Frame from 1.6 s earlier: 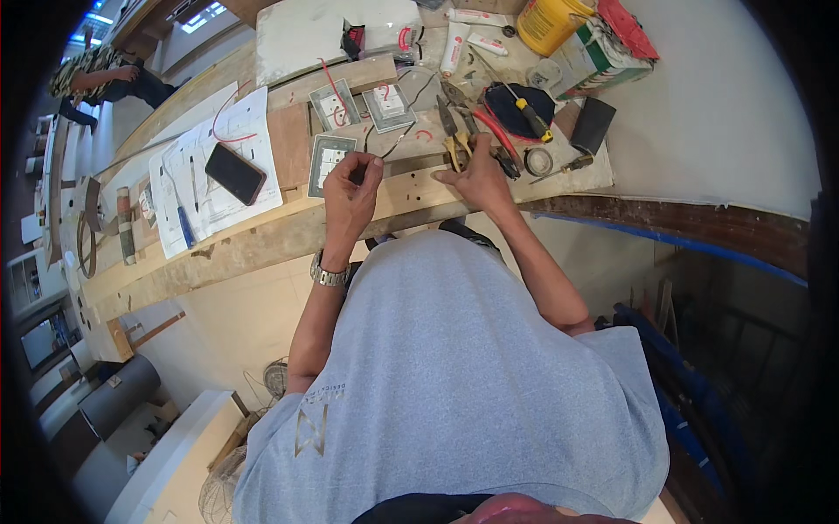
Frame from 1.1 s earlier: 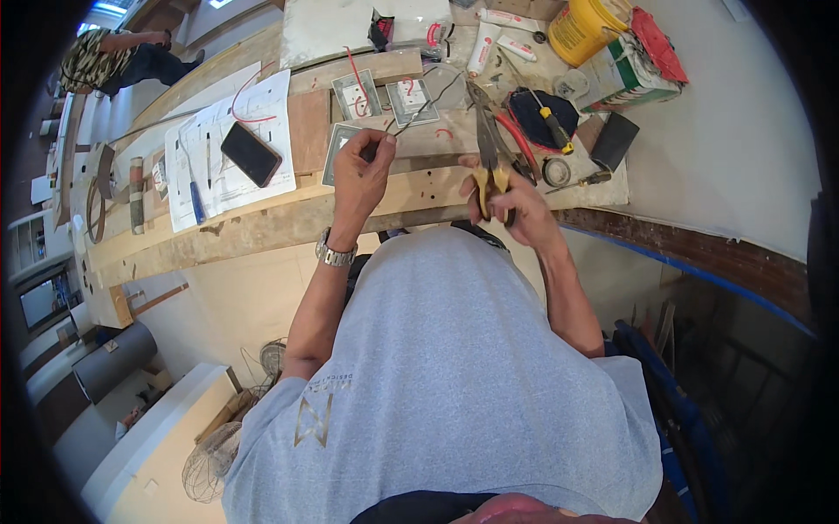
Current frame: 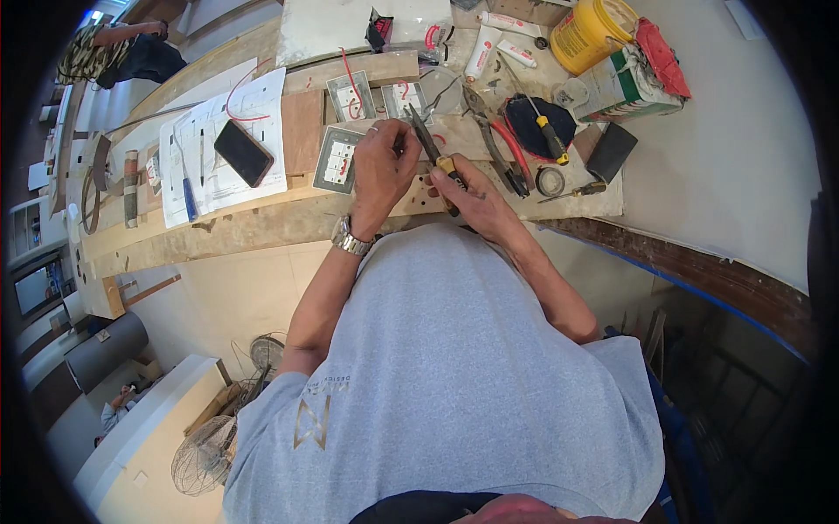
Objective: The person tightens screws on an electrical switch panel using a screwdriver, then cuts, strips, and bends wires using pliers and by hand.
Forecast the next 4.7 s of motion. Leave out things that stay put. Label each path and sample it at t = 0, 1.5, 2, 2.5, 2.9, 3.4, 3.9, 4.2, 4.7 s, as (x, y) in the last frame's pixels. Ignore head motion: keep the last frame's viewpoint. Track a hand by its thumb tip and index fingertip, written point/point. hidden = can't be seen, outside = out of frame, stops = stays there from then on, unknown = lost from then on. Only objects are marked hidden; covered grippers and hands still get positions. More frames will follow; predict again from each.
yellow-handled needle-nose pliers: (439, 157) (457, 155) (453, 157) (452, 156) (455, 152) (453, 156) (460, 151) (465, 140) (443, 159)
left hand: (414, 133)/(408, 134) (437, 150)/(429, 147) (406, 125)/(401, 126) (411, 123)/(409, 129) (410, 118)/(416, 124) (406, 127)/(416, 132) (396, 134)/(400, 138) (398, 142)/(405, 137) (398, 132)/(398, 128)
right hand: (434, 174)/(440, 183) (455, 179)/(460, 170) (450, 180)/(452, 174) (453, 171)/(457, 167) (451, 170)/(461, 172) (449, 173)/(458, 171) (451, 166)/(457, 168) (470, 144)/(457, 155) (442, 185)/(444, 173)

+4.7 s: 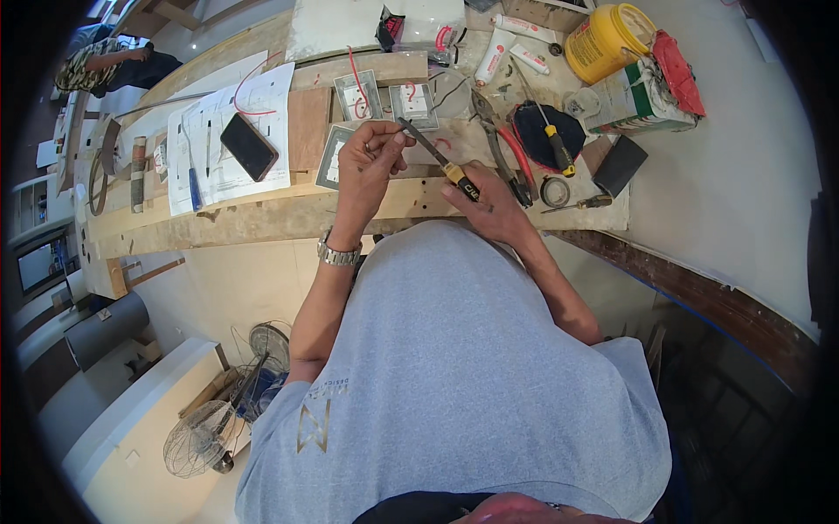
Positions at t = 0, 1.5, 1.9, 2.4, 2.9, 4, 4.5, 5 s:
yellow-handled needle-nose pliers: (447, 165) (413, 147) (413, 151) (412, 151) (418, 159) stops
red-handled combination pliers: (501, 138) (502, 136) (511, 125) (484, 129) (468, 127) (474, 132) (472, 127) (465, 137)
left hand: (402, 136)/(403, 131) (429, 184)/(435, 153) (419, 183)/(442, 161) (405, 181)/(439, 164) (412, 196)/(447, 174) (417, 208)/(453, 183) (425, 202)/(445, 182) (431, 198)/(435, 181)
right hand: (444, 192)/(447, 178) (499, 175)/(515, 155) (514, 180)/(514, 164) (495, 190)/(480, 135) (494, 166)/(476, 135) (487, 176)/(480, 143) (498, 166)/(478, 132) (492, 185)/(482, 166)

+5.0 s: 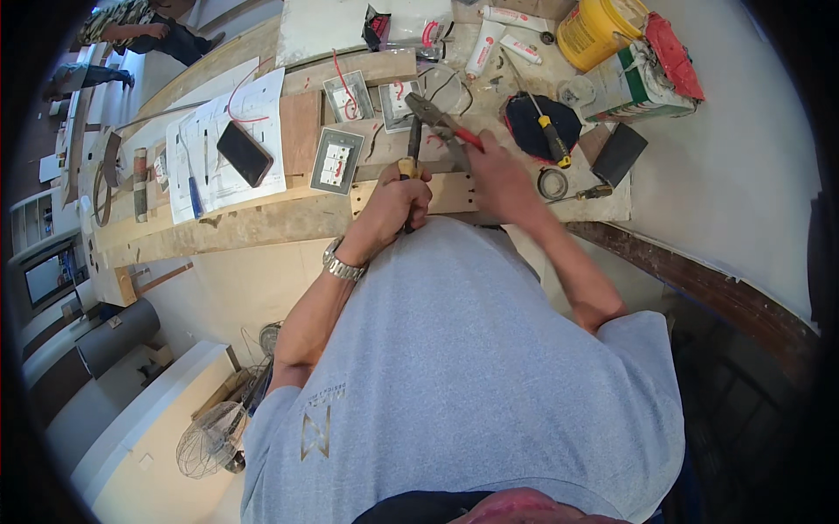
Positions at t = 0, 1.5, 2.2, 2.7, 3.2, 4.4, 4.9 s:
yellow-handled needle-nose pliers: (410, 160) (424, 161) (437, 136) stops
red-handled combination pliers: (455, 132) (481, 128) stops
short black wire: hidden (465, 97) (465, 109) (448, 121) (435, 153) (422, 149) (420, 145)
left hand: (423, 196)/(427, 179) (413, 196)/(453, 171) (445, 143)/(439, 123) (421, 140)/(421, 131) (416, 161)/(414, 155) (401, 147)/(412, 161) (410, 152)/(407, 147)
right hand: (486, 179)/(475, 161) (471, 97)/(460, 92) (475, 116)/(464, 107) (477, 113)/(459, 119) (453, 165)/(446, 169) (431, 146)/(439, 157) (436, 140)/(430, 159)

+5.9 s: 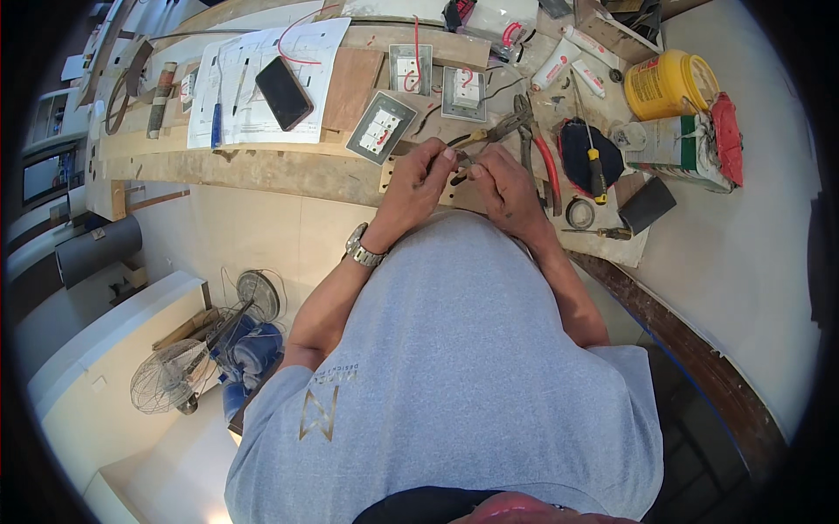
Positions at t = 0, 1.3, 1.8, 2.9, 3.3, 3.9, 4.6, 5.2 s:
yellow-handled needle-nose pliers: (485, 138) (485, 138) (485, 138) (485, 138) (489, 137) (492, 152) (519, 171) (487, 169)
short black wire: (464, 159) (448, 154) (455, 166) (440, 136) (447, 127) (440, 117) (460, 107) (445, 111)
left hand: (453, 152)/(450, 168) (427, 154)/(437, 168) (448, 168)/(447, 172) (433, 144)/(442, 149) (440, 137)/(450, 133) (432, 128)/(445, 124) (445, 119)/(457, 113) (443, 123)/(442, 118)
right hand: (475, 171)/(480, 170) (471, 156)/(455, 167) (465, 168)/(465, 184) (511, 153)/(521, 145) (483, 163)/(500, 152) (493, 173)/(489, 169) (499, 193)/(487, 177) (472, 186)/(477, 185)

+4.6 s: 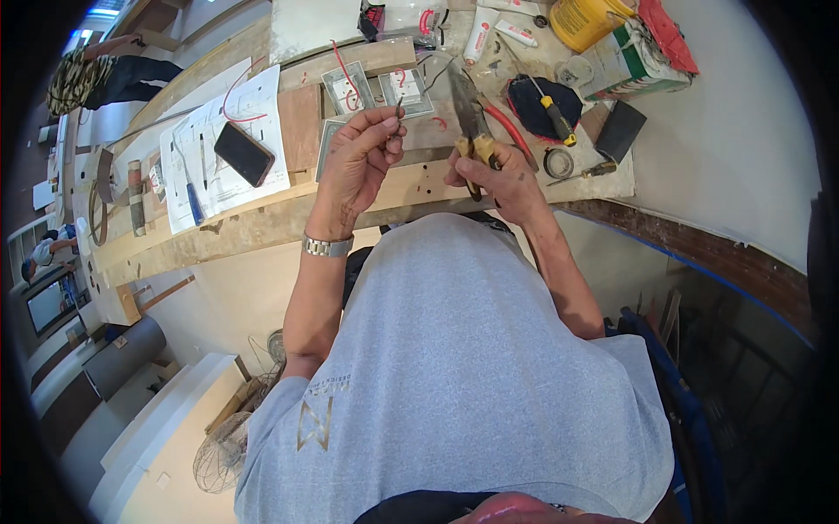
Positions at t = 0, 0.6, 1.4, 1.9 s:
yellow-handled needle-nose pliers: (473, 141) (445, 152) (422, 135) (429, 148)
short black wire: (400, 106) (387, 114) (408, 85) (425, 95)
left hand: (390, 122)/(400, 112) (390, 126)/(388, 122) (443, 151)/(436, 134) (444, 188)/(443, 140)
right hand: (465, 170)/(451, 161) (438, 174)/(446, 172) (458, 121)/(459, 107) (448, 101)/(453, 90)

